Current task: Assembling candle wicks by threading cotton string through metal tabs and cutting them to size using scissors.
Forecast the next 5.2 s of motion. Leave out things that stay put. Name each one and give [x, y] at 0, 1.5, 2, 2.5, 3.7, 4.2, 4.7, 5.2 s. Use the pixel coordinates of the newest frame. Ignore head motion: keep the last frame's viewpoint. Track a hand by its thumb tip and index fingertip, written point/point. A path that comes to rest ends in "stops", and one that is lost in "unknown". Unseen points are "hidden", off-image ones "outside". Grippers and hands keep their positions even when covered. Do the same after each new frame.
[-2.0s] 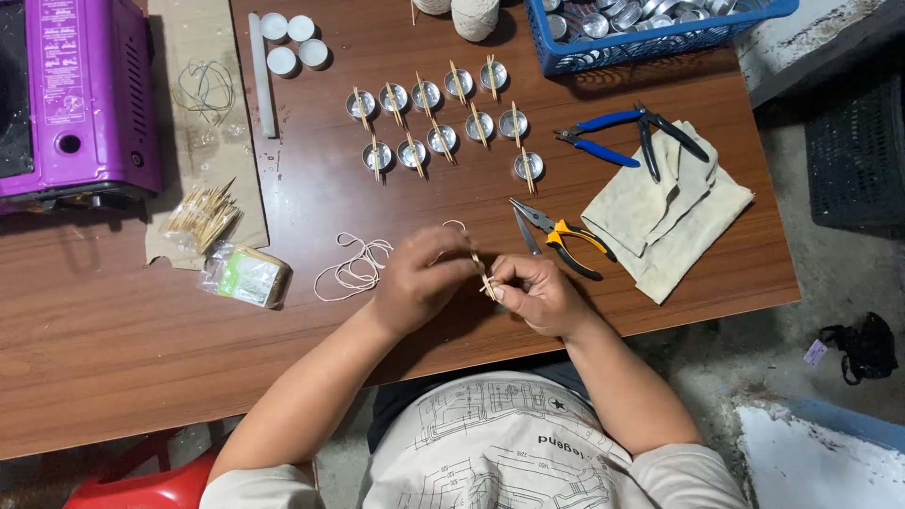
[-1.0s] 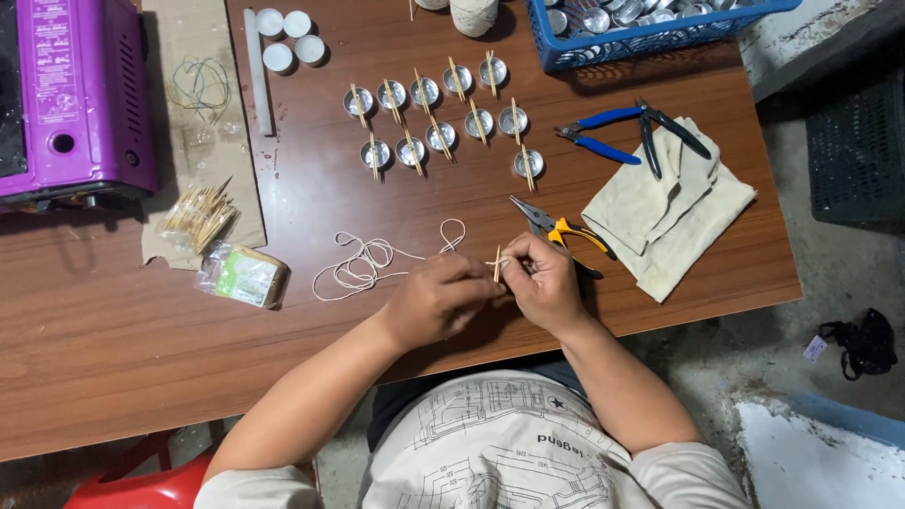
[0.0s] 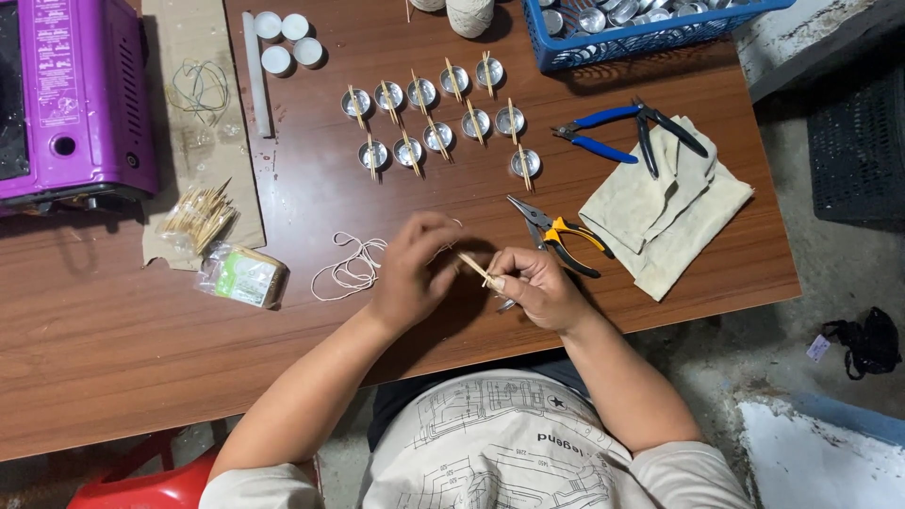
toothpick pair with wick: [477, 269] [488, 276] [485, 272] [495, 266] [478, 253] stops
black-handled scissors: [537, 238] [537, 238] [537, 238] [537, 238] hidden [548, 260] [546, 265] [547, 302]
left hand: [459, 258]/[466, 234] [471, 305]/[494, 288] [484, 292]/[478, 266] [474, 269]/[484, 266] [474, 268]/[476, 265] stops
right hand: [488, 277]/[497, 289] [491, 267]/[490, 280] [496, 261]/[498, 273] [498, 273]/[503, 279] [513, 257]/[504, 248] [560, 295]/[559, 267] [561, 298]/[556, 260] [546, 337]/[532, 286]

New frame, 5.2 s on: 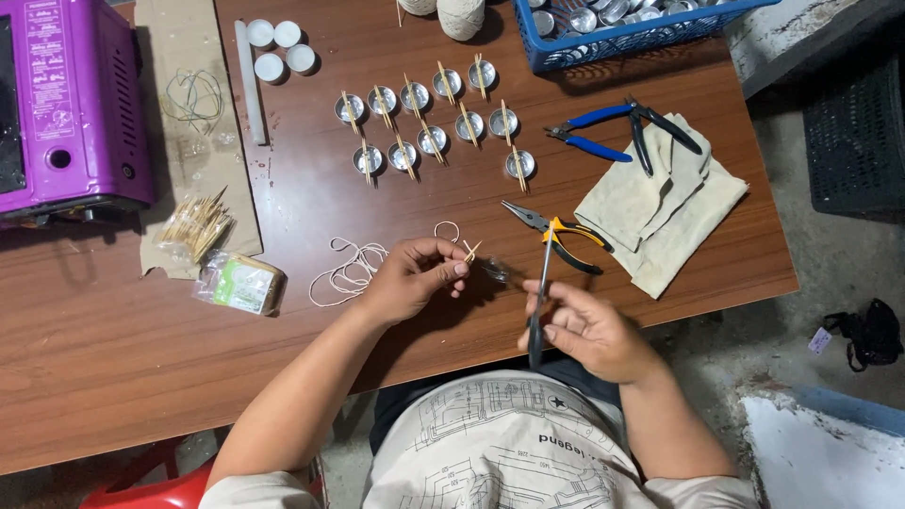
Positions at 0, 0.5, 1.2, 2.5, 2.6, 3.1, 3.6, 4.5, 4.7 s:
toothpick pair with wick: [471, 253] [459, 245] [457, 240] [472, 249] [472, 251] [475, 249] [447, 228] [453, 234] [451, 238]
black-handled scissors: [540, 300] [519, 308] [493, 310] [495, 297] [496, 297] [499, 294] [532, 278] [532, 269] [524, 271]
left hand: [465, 267]/[469, 261] [457, 256]/[459, 250] [458, 252]/[458, 247] [470, 259]/[471, 255] [471, 260]/[472, 257] [469, 257]/[470, 257] [449, 240]/[452, 234] [452, 248]/[447, 239] [455, 250]/[448, 240]
right hand: [542, 335]/[527, 284] [533, 369]/[507, 305] [504, 366]/[480, 313] [485, 332]/[481, 304] [482, 329]/[480, 305] [485, 324]/[488, 306] [534, 312]/[542, 306] [550, 303]/[550, 292] [545, 301]/[548, 300]

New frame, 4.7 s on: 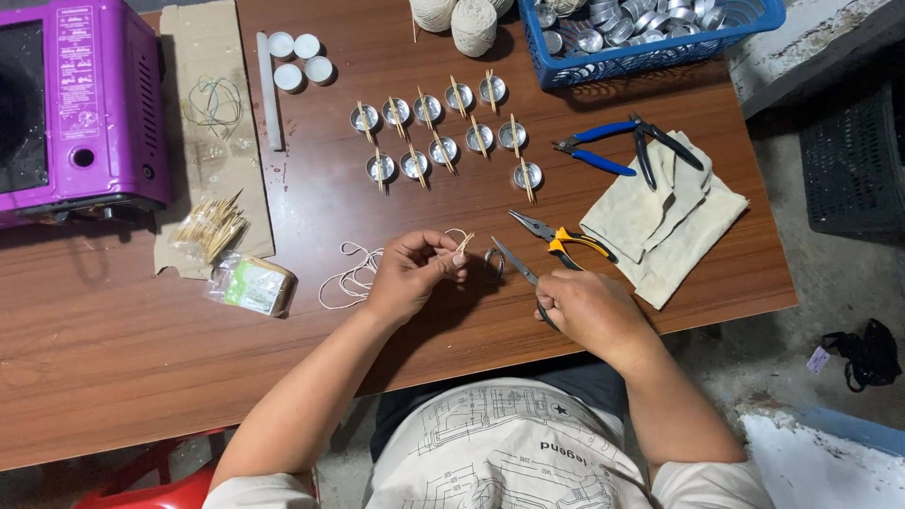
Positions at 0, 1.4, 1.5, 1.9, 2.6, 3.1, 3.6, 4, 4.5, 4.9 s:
toothpick pair with wick: [462, 245] [478, 263] [479, 263] [481, 270] [470, 250] [459, 242] [450, 234] [443, 230] stops
black-handled scissors: [532, 279] hidden hidden hidden hidden [525, 299] stops
aluminium tealight cup: hidden hidden hidden hidden hidden hidden hidden hidden outside [516, 25]
left hand: [465, 256]/[459, 246] [480, 277]/[477, 265] [479, 275]/[476, 266] [480, 283]/[478, 275] [473, 263]/[469, 255] [468, 254]/[464, 253] [456, 253]/[455, 255] [450, 248]/[448, 250] stops
right hand: [551, 309]/[555, 308] [484, 258]/[482, 253] [483, 257]/[479, 253] [483, 263]/[478, 269] [458, 273]/[464, 275] [489, 251]/[484, 250] [555, 16]/[550, 12] [564, 19]/[555, 30] outside [510, 27]/[511, 41]

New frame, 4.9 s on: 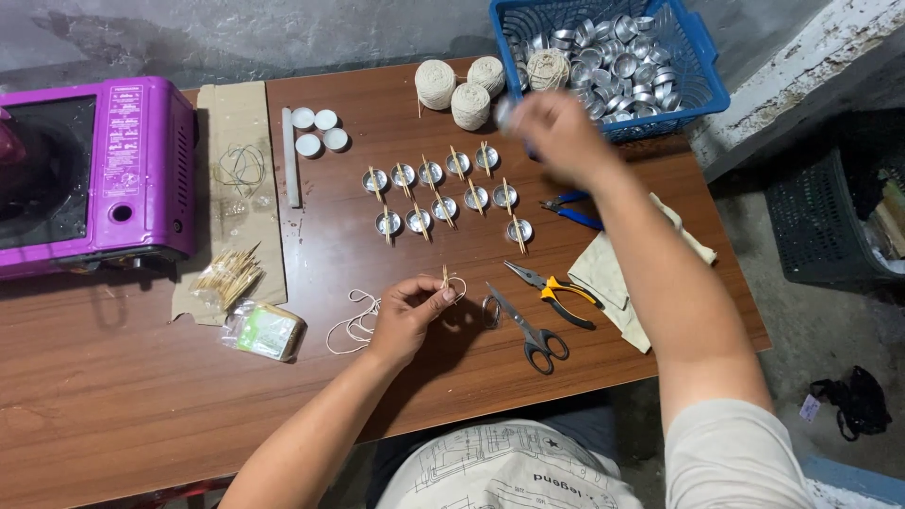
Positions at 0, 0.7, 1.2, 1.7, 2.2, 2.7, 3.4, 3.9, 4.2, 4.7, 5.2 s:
toothpick pair with wick: [445, 279] [440, 272] [452, 283] [491, 238] stops
aluminium tealight cup: [509, 113] [487, 238] stops
length of white cotton string: [358, 321] [358, 321] [358, 321] [358, 321] [358, 321] [358, 321] [366, 321] [368, 322] [363, 322] [383, 318] [383, 318]
left hand: [452, 294]/[451, 296] [458, 285]/[453, 282] [465, 295]/[462, 289] [465, 300]/[461, 288] [456, 297]/[457, 291] [454, 309]/[455, 304] [463, 309]/[464, 307] [465, 308]/[465, 305] [461, 300]/[462, 297] [247, 262]/[239, 257] [258, 241]/[255, 237]
right hand: [505, 114]/[505, 124] [490, 256]/[493, 245] [455, 312]/[455, 318] [497, 258]/[496, 268] [499, 260]/[513, 278] [506, 296]/[503, 286] [460, 327]/[465, 327] [464, 328]/[464, 338] [461, 341]/[449, 337] [454, 352]/[439, 347] [454, 352]/[440, 349]

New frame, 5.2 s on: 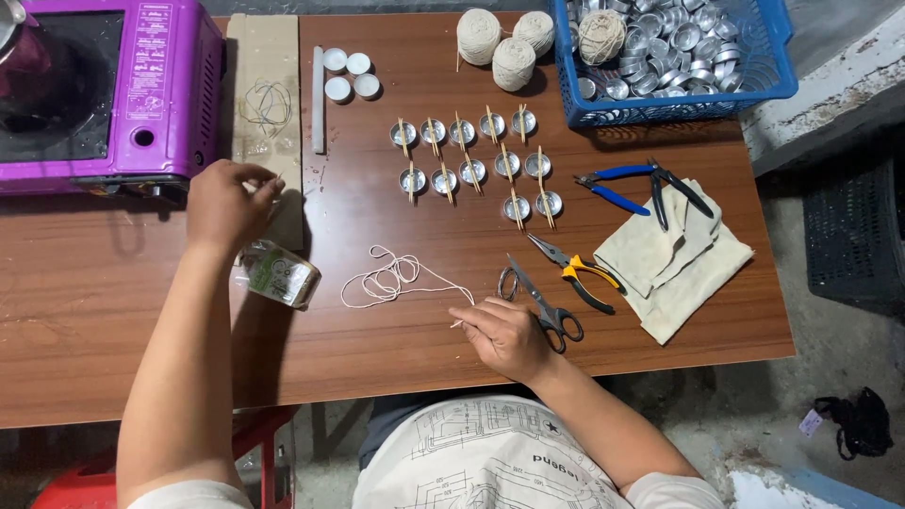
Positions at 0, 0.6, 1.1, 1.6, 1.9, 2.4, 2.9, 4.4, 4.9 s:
pair of wooden toothpicks: hidden hidden [347, 227] [352, 217] [348, 209] [354, 215] [351, 227] [400, 255] [434, 279]
left hand: [275, 184]/[272, 180] [359, 204]/[354, 199] [335, 204]/[335, 194] [344, 224]/[329, 219] [337, 225]/[333, 226] [335, 227]/[317, 223] [331, 222]/[323, 227] [398, 240]/[404, 234] [468, 312]/[470, 307]
right hand: [464, 319]/[449, 314] [463, 319]/[450, 314] [462, 319]/[450, 314] [465, 319]/[452, 314] [464, 317]/[450, 313] [465, 320]/[451, 315] [464, 322]/[451, 316] [472, 316]/[457, 310] [490, 310]/[486, 285]

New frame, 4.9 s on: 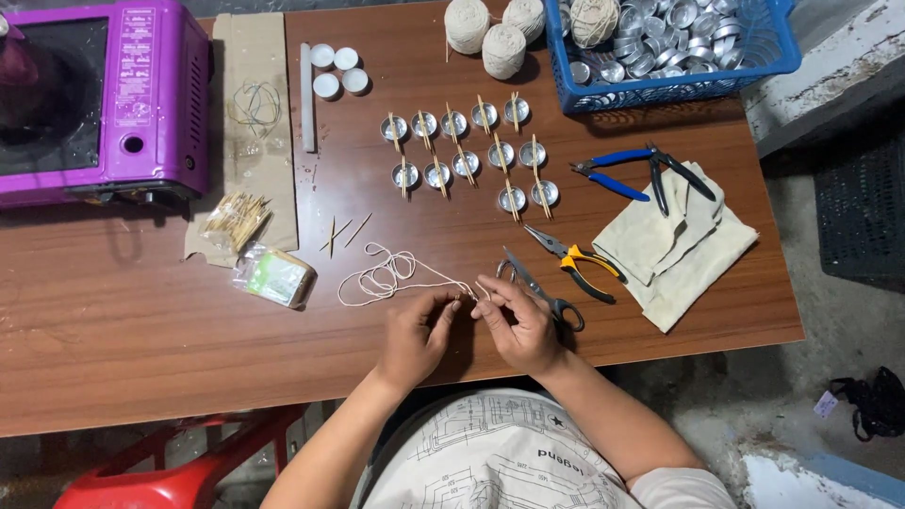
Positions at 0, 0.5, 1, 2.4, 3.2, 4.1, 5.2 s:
pair of wooden toothpicks: [426, 273] [460, 295] [459, 299] stops
right hand: [484, 302]/[479, 277] [482, 301]/[480, 273] [469, 302]/[468, 299] [477, 300]/[476, 303] [467, 300]/[463, 300] [467, 307]/[463, 312] [464, 312]/[460, 310]

